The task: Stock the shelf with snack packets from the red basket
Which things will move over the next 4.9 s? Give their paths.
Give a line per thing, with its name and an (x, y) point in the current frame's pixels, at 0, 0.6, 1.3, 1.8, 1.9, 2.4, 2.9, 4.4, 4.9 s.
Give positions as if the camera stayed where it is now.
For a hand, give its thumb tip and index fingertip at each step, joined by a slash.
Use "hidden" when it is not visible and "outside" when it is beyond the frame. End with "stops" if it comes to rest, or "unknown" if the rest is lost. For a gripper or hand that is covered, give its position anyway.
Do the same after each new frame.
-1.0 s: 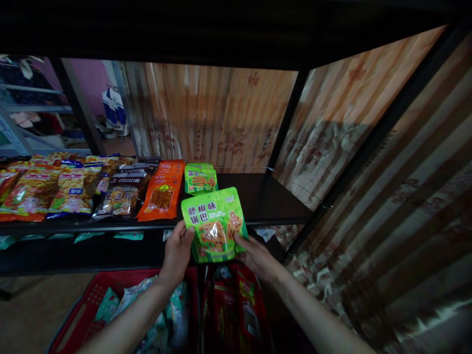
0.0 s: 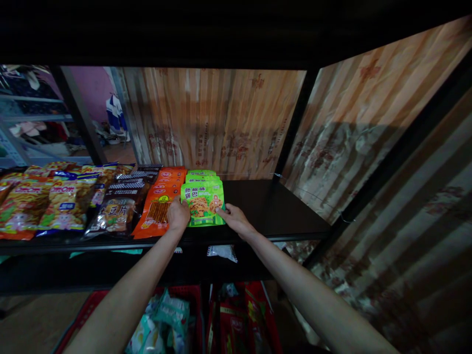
right hand: (215, 210)/(223, 217) (215, 208)/(215, 206) (222, 186)/(225, 184) (215, 184)/(212, 188) (215, 185)/(212, 190) (214, 189)/(213, 191) (217, 195)/(216, 198) (217, 186)/(216, 188) (214, 186)/(213, 187)

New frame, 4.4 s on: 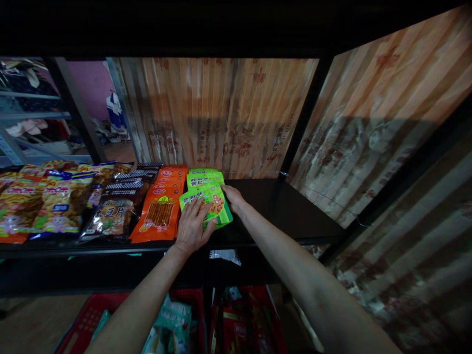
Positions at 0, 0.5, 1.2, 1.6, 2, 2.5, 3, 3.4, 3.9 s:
left hand: (213, 220)/(211, 204) (214, 219)/(212, 204) (214, 218)/(212, 203) (214, 219)/(212, 202) (215, 221)/(214, 204) (219, 229)/(218, 208) (217, 227)/(217, 208) (209, 226)/(222, 211) (209, 225)/(224, 209)
right hand: (219, 185)/(219, 188) (216, 186)/(216, 187) (215, 185)/(213, 187) (217, 185)/(216, 187) (224, 201)/(224, 197) (226, 210)/(224, 208) (224, 205)/(223, 201) (225, 194)/(223, 194) (225, 191)/(221, 198)

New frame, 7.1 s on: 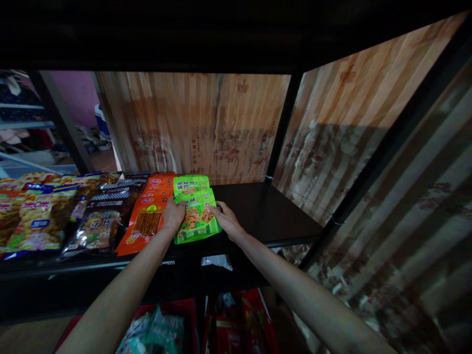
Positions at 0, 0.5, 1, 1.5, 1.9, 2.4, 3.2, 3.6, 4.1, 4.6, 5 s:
left hand: (183, 201)/(177, 197) (186, 203)/(180, 199) (195, 208)/(190, 200) (207, 238)/(197, 216) (202, 238)/(195, 216) (200, 238)/(193, 217) (197, 238)/(199, 217) (194, 236)/(198, 217) (193, 236)/(197, 216) (190, 206)/(185, 193) (192, 190)/(184, 183)
right hand: (211, 207)/(211, 204) (208, 208)/(210, 203) (207, 209)/(208, 204) (207, 210)/(206, 207) (211, 205)/(210, 205) (215, 195)/(213, 194) (203, 186)/(201, 188) (203, 189)/(204, 192) (208, 181)/(206, 186) unknown

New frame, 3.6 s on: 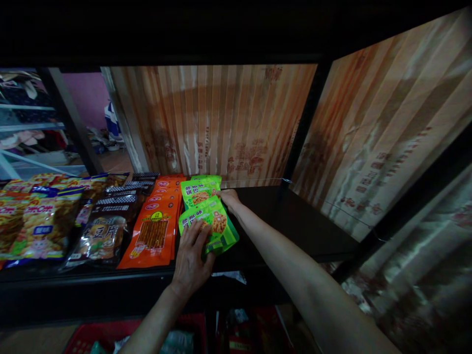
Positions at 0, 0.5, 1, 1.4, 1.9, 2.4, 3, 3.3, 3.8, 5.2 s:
left hand: (206, 250)/(211, 227) (205, 249)/(210, 226) (202, 214)/(195, 199) (203, 194)/(194, 187) (202, 197)/(197, 188) (201, 196)/(198, 188) (197, 198)/(193, 189) (205, 252)/(203, 232) (206, 277)/(201, 250) (208, 255)/(207, 237)
right hand: (214, 194)/(214, 196) (219, 185)/(217, 190) unknown

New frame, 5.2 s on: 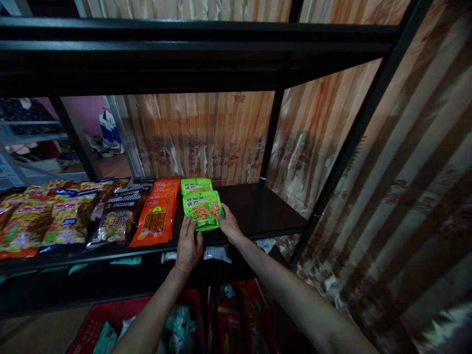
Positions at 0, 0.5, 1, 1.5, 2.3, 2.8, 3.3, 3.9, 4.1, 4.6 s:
left hand: (197, 233)/(197, 221) (197, 234)/(195, 220) (195, 233)/(196, 221) (197, 236)/(199, 222) (198, 237)/(197, 222) (197, 236)/(195, 222) (192, 241)/(193, 226) (189, 243)/(190, 226) (185, 240)/(187, 223) (182, 204)/(180, 202)
right hand: (218, 214)/(220, 203) (216, 214)/(221, 203) (217, 217)/(219, 204) (219, 219)/(216, 212) (216, 217)/(217, 208) (215, 216)/(218, 205) (218, 216)/(221, 206) (215, 216)/(219, 206) (217, 212)/(223, 203) (221, 197)/(221, 194)

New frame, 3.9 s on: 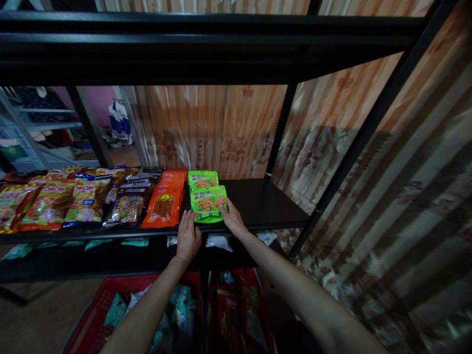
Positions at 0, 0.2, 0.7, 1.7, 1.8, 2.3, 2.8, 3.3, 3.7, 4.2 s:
left hand: (195, 228)/(196, 213) (191, 226)/(193, 211) (189, 194)/(187, 192) (194, 193)/(191, 188) (193, 193)/(191, 188) (190, 193)/(189, 189) (189, 193)/(187, 189) (195, 199)/(192, 194) (202, 203)/(200, 196) (205, 203)/(203, 197)
right hand: (220, 205)/(224, 197) (222, 202)/(228, 195) (227, 188)/(227, 186) (218, 192)/(216, 188) stops

